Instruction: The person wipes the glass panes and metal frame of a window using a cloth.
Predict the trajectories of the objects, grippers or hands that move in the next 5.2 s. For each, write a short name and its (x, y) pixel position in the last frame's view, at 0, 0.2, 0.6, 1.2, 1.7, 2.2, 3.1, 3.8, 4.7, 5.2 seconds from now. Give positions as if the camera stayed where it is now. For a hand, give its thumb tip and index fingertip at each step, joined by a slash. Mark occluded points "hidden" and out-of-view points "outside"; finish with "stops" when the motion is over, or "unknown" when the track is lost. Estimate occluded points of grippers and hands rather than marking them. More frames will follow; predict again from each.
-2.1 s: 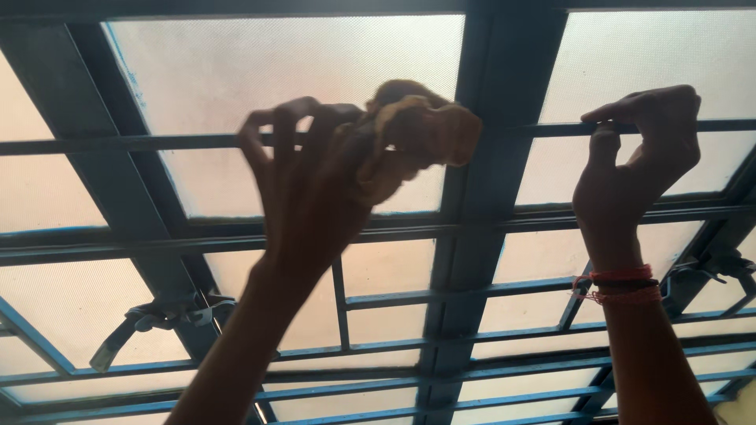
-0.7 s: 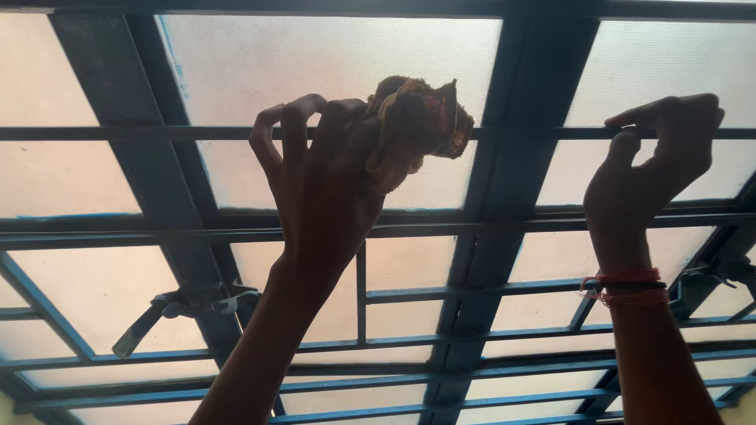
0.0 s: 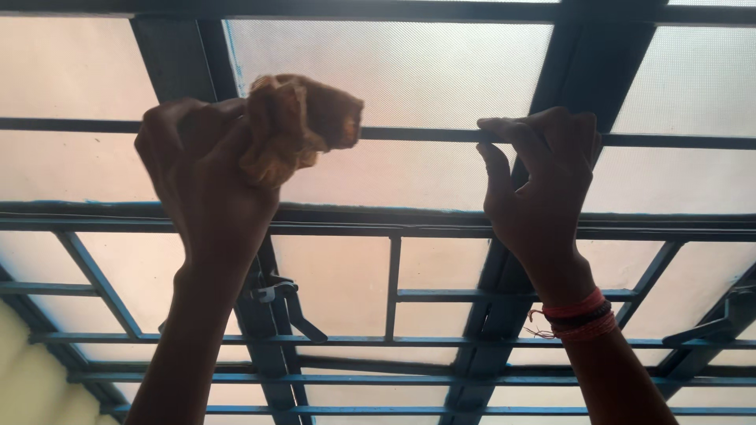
orange-brown cloth: (295, 124) (272, 122) (417, 125) (306, 132) (330, 140) (337, 148) (396, 141) (311, 144) (235, 140) (325, 135)
left hand: (293, 136)/(266, 118) (260, 138)/(240, 110) (402, 147)/(382, 113) (291, 156)/(267, 118) (329, 170)/(300, 133) (341, 166)/(308, 134) (388, 158)/(367, 131) (315, 162)/(276, 131) (231, 149)/(196, 143) (315, 156)/(283, 133)
right hand: (484, 140)/(488, 134) (492, 138)/(491, 134) (498, 136)/(500, 125) (484, 149)/(476, 136) (491, 156)/(480, 139) (441, 154)/(437, 140) (463, 146)/(468, 146) (478, 143)/(474, 144) (489, 150)/(476, 145) (488, 150)/(480, 146)

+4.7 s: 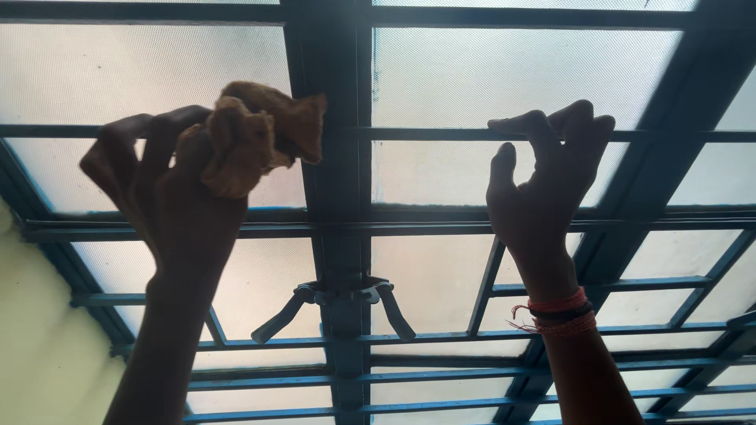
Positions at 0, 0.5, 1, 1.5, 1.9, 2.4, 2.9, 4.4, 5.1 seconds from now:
orange-brown cloth: (257, 136) (350, 131) (413, 135) (464, 119) (430, 130) (468, 154) (448, 155) (478, 138) (517, 145)
left hand: (253, 146)/(219, 139) (338, 153)/(308, 129) (406, 159)/(384, 121) (448, 144)/(427, 108) (441, 143)/(415, 74) (426, 191)/(415, 116) (428, 141)/(394, 133) (402, 144)/(381, 127) (381, 136)/(365, 127)
right hand: (511, 147)/(500, 142) (510, 147)/(503, 143) (471, 138)/(491, 142) (472, 118)/(485, 125) (400, 193)/(404, 116) (441, 155)/(473, 141) (428, 151)/(454, 134) (459, 140)/(466, 125) (499, 137)/(503, 128)

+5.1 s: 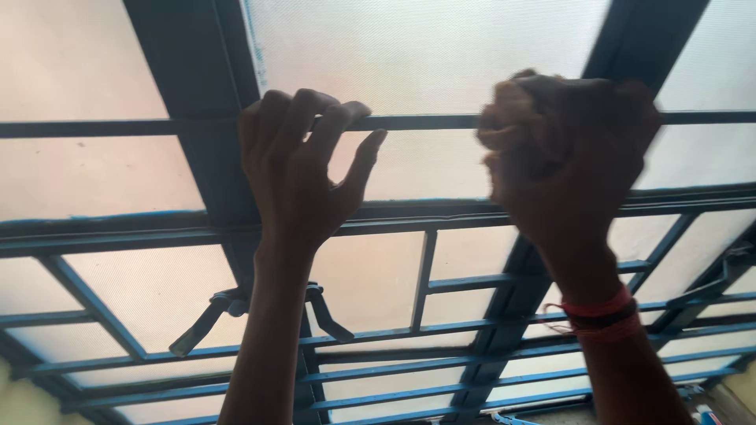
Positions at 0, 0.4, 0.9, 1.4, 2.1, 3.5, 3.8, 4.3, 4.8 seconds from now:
orange-brown cloth: (522, 132) (494, 136) (498, 124) (498, 128) (567, 129) (571, 133) (598, 133) (633, 123) (593, 127)
left hand: (374, 127)/(356, 117) (352, 115)/(352, 119) (387, 114)/(379, 109) (397, 115)/(385, 106) (398, 115)/(390, 103) (406, 113)/(392, 104) (411, 107)/(393, 101) stops
right hand: (502, 124)/(507, 114) (478, 131)/(479, 118) (473, 124)/(503, 104) (476, 116)/(503, 97) (554, 122)/(583, 97) (566, 113)/(602, 84) (601, 106)/(635, 81) (637, 99)/(654, 91) (596, 112)/(621, 97)

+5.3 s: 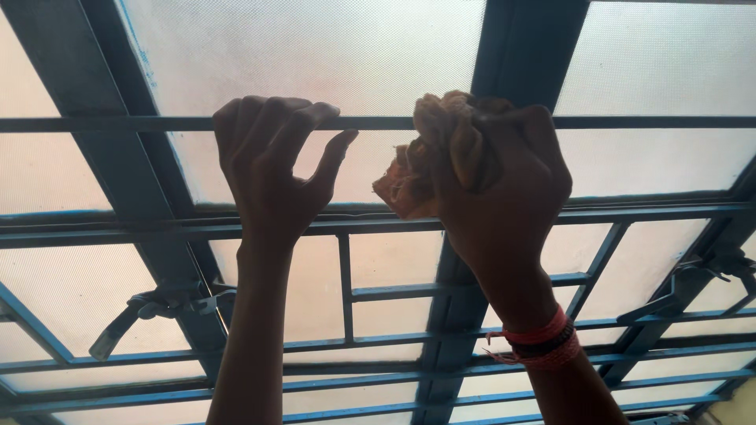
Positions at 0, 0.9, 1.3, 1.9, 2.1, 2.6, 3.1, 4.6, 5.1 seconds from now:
orange-brown cloth: (435, 151) (457, 152) (548, 145) (521, 158) (534, 156) (567, 166) (540, 157) (591, 150) (589, 148)
left hand: (350, 125)/(327, 119) (343, 129)/(325, 124) (344, 124)/(321, 113) (452, 142)/(444, 128) (448, 139)/(441, 129) (462, 151)/(452, 142) (510, 161)/(487, 157) (481, 136)/(517, 125) (469, 154)/(504, 137)
right hand: (430, 132)/(460, 117) (447, 125)/(471, 104) (549, 129)/(579, 112) (511, 134)/(545, 109) (533, 131)/(568, 111) (562, 142)/(589, 122) (510, 152)/(547, 129) (577, 120)/(597, 106) (587, 123)/(610, 114)

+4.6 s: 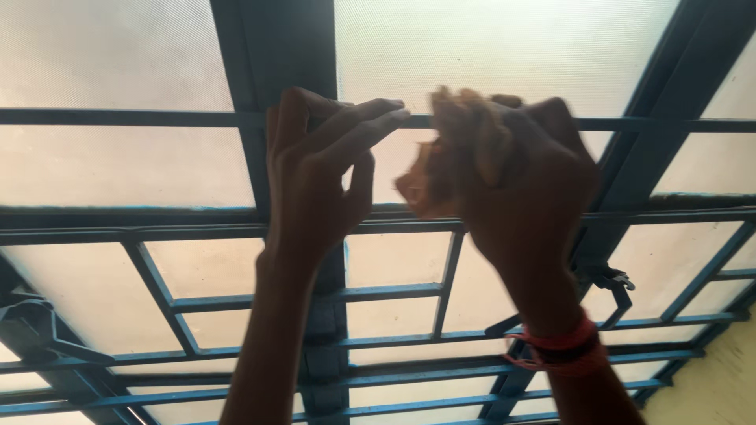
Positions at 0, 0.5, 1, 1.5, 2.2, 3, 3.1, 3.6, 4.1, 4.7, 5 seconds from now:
orange-brown cloth: (458, 150) (460, 148) (534, 141) (461, 142) (577, 138) (621, 140) (608, 141) (624, 146) (516, 153) (641, 151) (608, 152)
left hand: (358, 134)/(390, 122) (344, 153)/(370, 135) (344, 154)/(370, 140) (346, 161)/(354, 168) (350, 157)/(356, 167) (347, 157)/(356, 167) (349, 154)/(355, 167) (350, 156)/(357, 169) (355, 150)/(359, 163) (404, 134)/(388, 117) (569, 149)/(554, 115)
right hand: (440, 118)/(463, 101) (453, 120)/(480, 110) (530, 115)/(555, 118) (453, 118)/(482, 108) (568, 118)/(600, 110) (631, 139)/(651, 130) (602, 133)/(624, 125) (618, 129)/(645, 123) (517, 136)/(550, 121) (646, 141)/(675, 129) (598, 138)/(629, 138)

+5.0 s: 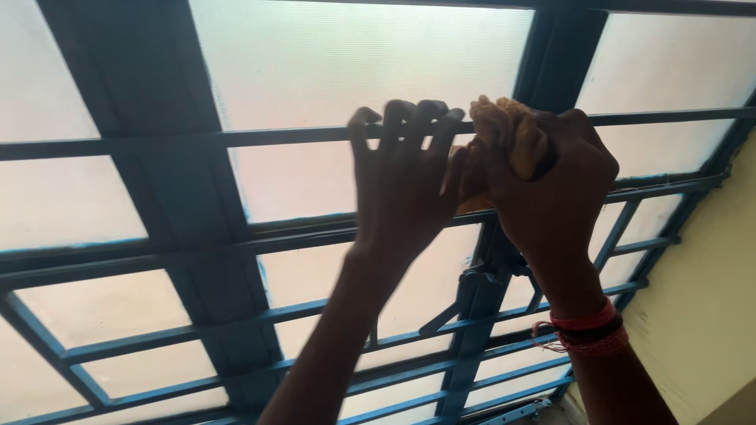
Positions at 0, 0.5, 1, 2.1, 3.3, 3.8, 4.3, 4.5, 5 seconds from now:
orange-brown cloth: (502, 148) (581, 142) (569, 147) (543, 153) (578, 147) (588, 135) (615, 131) (599, 140) (746, 116)
left hand: (467, 147)/(447, 115) (464, 150)/(463, 117) (451, 153)/(458, 119) (459, 144)/(441, 132) (513, 127)/(508, 119) (521, 114)/(508, 102) (556, 114)/(516, 108) (560, 118)/(514, 116) (567, 113)/(516, 120)
right hand: (491, 135)/(519, 132) (582, 131)/(608, 128) (567, 136)/(589, 114) (548, 149)/(567, 133) (582, 138)/(608, 126) (595, 120)/(614, 115) (610, 108)/(632, 112) (598, 126)/(621, 108) outside

